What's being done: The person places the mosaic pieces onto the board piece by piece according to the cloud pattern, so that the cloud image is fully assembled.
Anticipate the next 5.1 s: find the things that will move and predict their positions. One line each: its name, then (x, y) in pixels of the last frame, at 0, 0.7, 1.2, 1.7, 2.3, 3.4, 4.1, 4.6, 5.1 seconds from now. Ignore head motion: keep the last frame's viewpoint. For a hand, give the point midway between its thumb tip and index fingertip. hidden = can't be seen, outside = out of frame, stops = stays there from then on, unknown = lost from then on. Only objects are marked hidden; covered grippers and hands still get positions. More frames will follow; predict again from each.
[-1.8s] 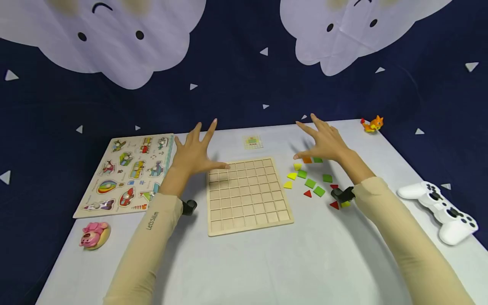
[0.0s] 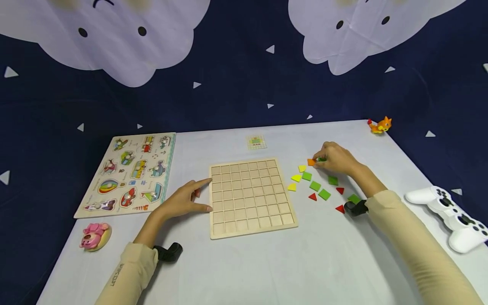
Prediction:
orange square tile: (311, 162) (297, 163) (270, 169) (252, 172) (244, 175) stops
yellow quarter-circle tile: (297, 178) (297, 178) (297, 178) (297, 178) (297, 178) (297, 178) (295, 177) (291, 173) (267, 172)
right hand: (315, 163) (301, 165) (274, 171) (255, 174) (247, 177) (293, 173) (300, 180) (295, 176) (271, 175)

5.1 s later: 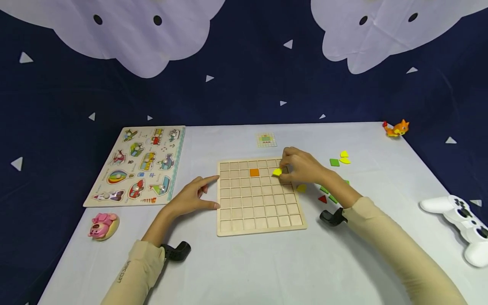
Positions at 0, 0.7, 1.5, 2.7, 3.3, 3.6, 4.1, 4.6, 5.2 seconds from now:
yellow quarter-circle tile: (278, 172) (253, 171) (245, 173) stops
yellow quarter-circle tile: (301, 188) (301, 188) (301, 188) (301, 188) (301, 188) (302, 188) (301, 184) (275, 181) (249, 181)
right hand: (281, 175) (257, 174) (248, 176) (272, 175) (304, 191) (305, 190) (304, 188) (278, 185) (252, 183)

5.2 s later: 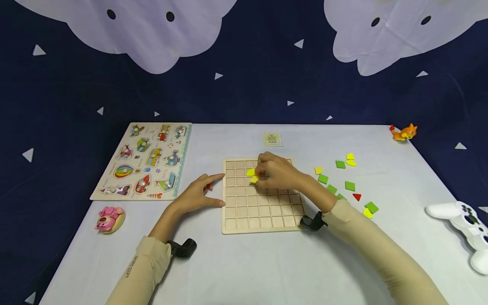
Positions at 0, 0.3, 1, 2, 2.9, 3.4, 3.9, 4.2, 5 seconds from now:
yellow quarter-circle tile: (255, 180) (247, 180) (241, 181) stops
yellow quarter-circle tile: (319, 170) (319, 170) (319, 170) hidden (317, 170) (312, 168) (310, 169) (311, 169) (293, 171)
right hand: (258, 182) (250, 182) (242, 183) (282, 173) (321, 171) (316, 169) (312, 169) (313, 171) (296, 175)

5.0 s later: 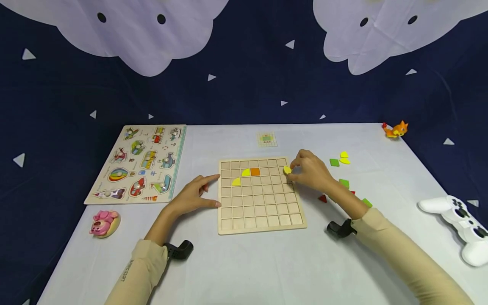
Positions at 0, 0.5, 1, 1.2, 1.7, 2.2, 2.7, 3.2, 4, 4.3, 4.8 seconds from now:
yellow quarter-circle tile: (287, 170) (261, 181) (239, 190) stops
right hand: (290, 174) (265, 185) (244, 192) (242, 193) (239, 192) (251, 180) (308, 157) (348, 159) (353, 163) (347, 159) (349, 161)

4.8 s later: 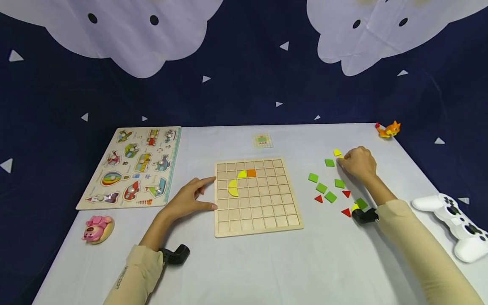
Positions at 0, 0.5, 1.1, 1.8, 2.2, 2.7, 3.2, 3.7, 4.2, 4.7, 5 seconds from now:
yellow quarter-circle tile: (341, 158) (336, 155) (286, 164) (262, 169) stops
right hand: (344, 161) (337, 160) (288, 166) (263, 173) (261, 175) (260, 175) (275, 160) (330, 150) (341, 154) stops

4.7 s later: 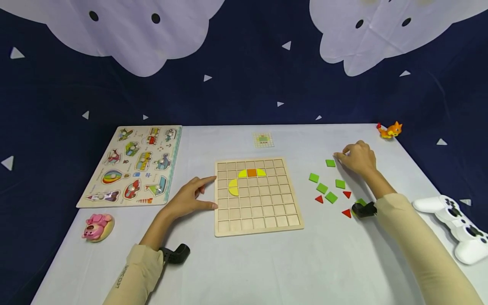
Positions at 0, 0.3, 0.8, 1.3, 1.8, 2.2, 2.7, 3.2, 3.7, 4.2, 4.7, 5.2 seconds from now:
yellow quarter-circle tile: (341, 154) (342, 155) (342, 155) (342, 155) (323, 156) (290, 166) (273, 178) stops
right hand: (342, 154) (342, 155) (345, 157) (345, 158) (325, 157) (290, 169) (273, 181) (273, 182) (289, 175) (329, 187) (355, 208) (354, 206)

